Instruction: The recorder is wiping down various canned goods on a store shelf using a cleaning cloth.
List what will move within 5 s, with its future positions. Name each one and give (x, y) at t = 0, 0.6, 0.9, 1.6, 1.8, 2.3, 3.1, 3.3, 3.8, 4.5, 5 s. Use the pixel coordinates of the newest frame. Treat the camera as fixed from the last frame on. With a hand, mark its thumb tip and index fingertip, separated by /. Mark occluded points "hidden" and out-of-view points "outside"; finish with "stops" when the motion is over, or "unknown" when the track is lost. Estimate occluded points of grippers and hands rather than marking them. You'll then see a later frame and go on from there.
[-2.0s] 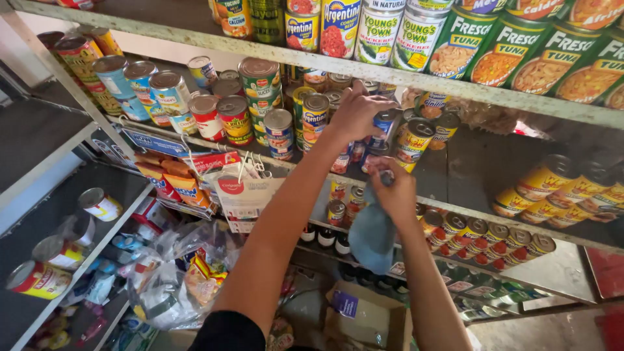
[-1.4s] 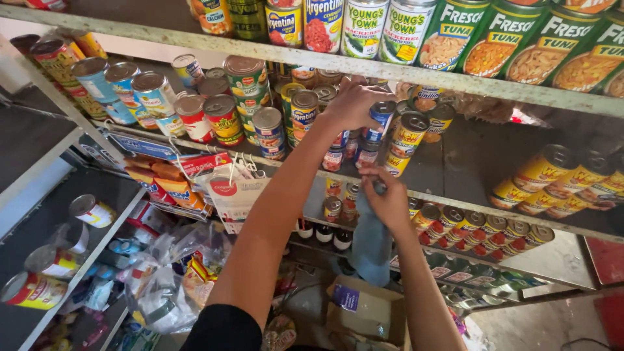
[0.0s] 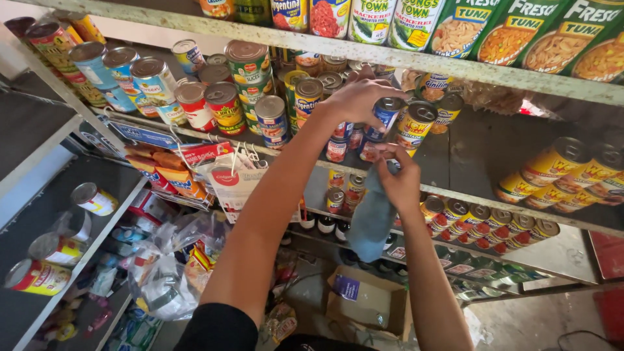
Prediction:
blue cleaning cloth: (371, 220) (381, 227) (378, 225) (380, 225) (376, 226) (376, 233) (378, 237) (379, 240) stops
left hand: (380, 134)/(410, 95) (383, 134)/(408, 98) (378, 139)/(411, 96) (385, 121)/(363, 80) (357, 129)/(355, 92) (357, 98)/(366, 89) (356, 105)/(371, 103) (344, 103)/(367, 98) (345, 108)/(365, 95) (336, 103)/(358, 82) (338, 111)/(358, 88)
right hand: (379, 157)/(379, 147) (387, 164)/(387, 153) (389, 165)/(388, 154) (386, 163)/(383, 151) (384, 165)/(380, 153) (382, 170)/(380, 159) (384, 176)/(383, 166) (385, 180)/(384, 168) (384, 181)/(384, 171) (384, 184)/(382, 175) (384, 186)/(383, 177)

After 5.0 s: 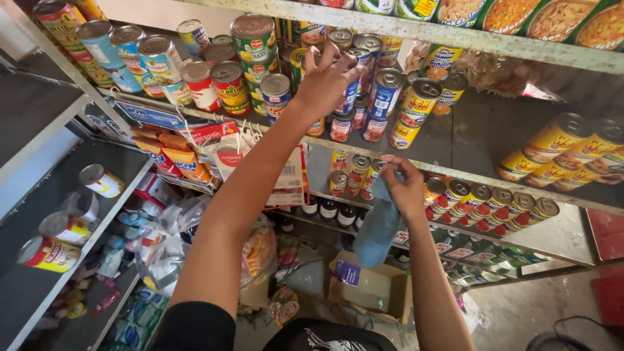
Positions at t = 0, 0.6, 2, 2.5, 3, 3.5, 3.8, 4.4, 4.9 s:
blue cleaning cloth: (376, 225) (385, 222) (403, 201) (395, 210) (373, 212) (378, 212) (373, 210) (375, 213) (382, 214)
small blue-label can: (347, 98) hidden (351, 99) (368, 114) (366, 143) stops
left hand: (341, 92)/(362, 67) (368, 104)/(369, 71) (359, 75)/(366, 76) (372, 92)/(381, 89) (370, 131)/(374, 129) (369, 128)/(375, 126) (365, 128)/(374, 125) (374, 132)/(377, 129) (366, 132)/(383, 127)
right hand: (385, 168)/(384, 159) (412, 158)/(437, 139) (412, 138)/(454, 122) (395, 147)/(413, 135) (369, 157)/(381, 142) (380, 149)/(380, 141) (377, 152)/(376, 145) (379, 152)/(379, 143) (403, 154)/(401, 146)

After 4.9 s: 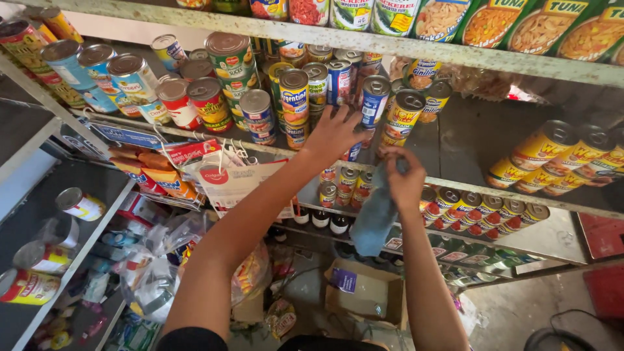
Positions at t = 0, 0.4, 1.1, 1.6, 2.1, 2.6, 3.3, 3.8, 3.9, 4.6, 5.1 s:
blue cleaning cloth: (373, 217) (395, 212) (395, 199) (428, 292) outside (589, 348) outside outside outside outside outside
yellow Wow Ulam can: (404, 111) (404, 111) (429, 113) (449, 204) (529, 301) (565, 308) outside (603, 341) (600, 340) (559, 328) (556, 297)
left hand: (352, 136)/(369, 131) (375, 168)/(385, 135) (398, 154)/(390, 124) (441, 207)/(438, 191) (488, 266)/(516, 277) (513, 275)/(542, 292) outside/(585, 303) (590, 344)/(548, 285) (590, 340)/(544, 282) (507, 294)/(524, 286) (497, 257)/(509, 242)
right hand: (390, 157)/(387, 149) (398, 145)/(426, 124) (408, 133)/(426, 115) (441, 226)/(442, 212) (599, 317)/(579, 296) (596, 348)/(594, 330) outside outside/(580, 331) outside/(581, 326) outside outside

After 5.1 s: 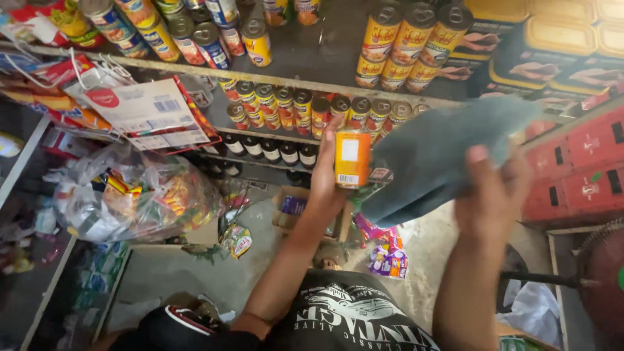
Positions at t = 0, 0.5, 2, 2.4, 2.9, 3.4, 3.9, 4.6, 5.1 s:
blue cleaning cloth: (439, 156) (313, 193) (306, 152) (301, 169) (344, 177) (351, 200) (344, 207) (367, 180) (362, 184)
yellow Wow Ulam can: (352, 159) (346, 166) hidden (323, 147) (334, 160) (346, 174) (339, 183) (353, 184) (347, 186)
left hand: (327, 136)/(345, 123) (330, 145)/(353, 138) (321, 163)/(327, 143) (312, 142)/(322, 124) (338, 155)/(345, 133) (362, 179)/(349, 151) (340, 167)/(334, 139) (365, 182)/(358, 159) (357, 185)/(344, 161)
right hand: (479, 148)/(489, 128) (352, 154)/(355, 117) (320, 156)/(315, 130) (314, 185)/(326, 152) (369, 166)/(352, 157) (363, 169)/(351, 165) (359, 168)/(341, 165) (375, 174)/(357, 165) (376, 171)/(359, 175)

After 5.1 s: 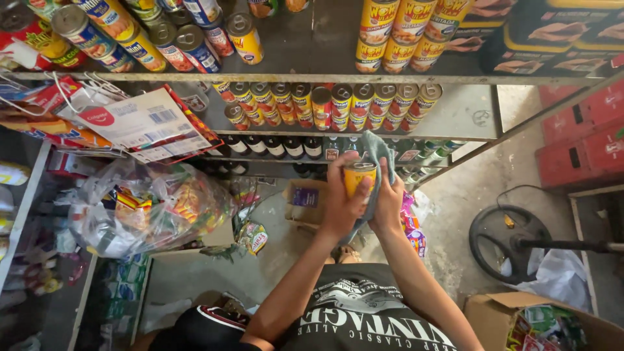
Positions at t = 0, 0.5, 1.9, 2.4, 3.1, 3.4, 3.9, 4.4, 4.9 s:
blue cleaning cloth: (374, 175) (363, 209) (364, 189) (329, 240) (337, 213) (362, 217) (377, 200) (376, 201) (367, 208)
yellow Wow Ulam can: (360, 181) (352, 183) (330, 177) (304, 176) (323, 177) (339, 169) (359, 162) (374, 159) (368, 157)
left hand: (370, 179)/(353, 156) (332, 167)/(343, 142) (316, 160)/(338, 160) (286, 164)/(308, 160) (319, 164)/(332, 167) (334, 152)/(347, 155) (349, 143)/(370, 146) (360, 138)/(372, 143) (355, 138)/(359, 137)
right hand: (387, 161)/(370, 166) (383, 162)/(359, 157) (363, 165)/(360, 150) (327, 204)/(324, 184) (345, 201)/(334, 177) (363, 201)/(355, 176) (380, 183)/(377, 160) (381, 193)/(375, 171) (381, 205)/(365, 176)

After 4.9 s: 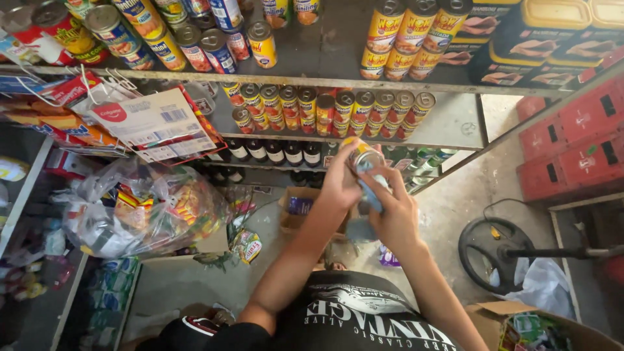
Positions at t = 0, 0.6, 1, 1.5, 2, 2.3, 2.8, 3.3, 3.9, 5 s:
blue cleaning cloth: (366, 207) (400, 213) (367, 195) (364, 203) (366, 210) (370, 202) (354, 205) (357, 202) (365, 207) (364, 204)
yellow Wow Ulam can: (365, 161) (364, 170) (360, 162) (359, 167) (355, 167) (358, 169) (350, 163) (350, 166) (346, 168) (349, 174)
left hand: (353, 143)/(356, 143) (383, 188)/(376, 151) (374, 174)/(372, 147) (369, 174)/(369, 149) (369, 179)/(369, 152) (374, 182)/(372, 156) (363, 175)/(362, 149) (363, 173)/(361, 154) (363, 179)/(357, 152) (358, 180)/(358, 159)
right hand: (378, 204)/(364, 176) (425, 167)/(415, 162) (372, 173)/(372, 159) (375, 194)/(367, 174) (377, 206)/(361, 180) (373, 197)/(368, 176) (362, 196)/(353, 175) (366, 197)/(352, 175) (383, 198)/(362, 173) (370, 199)/(358, 167)

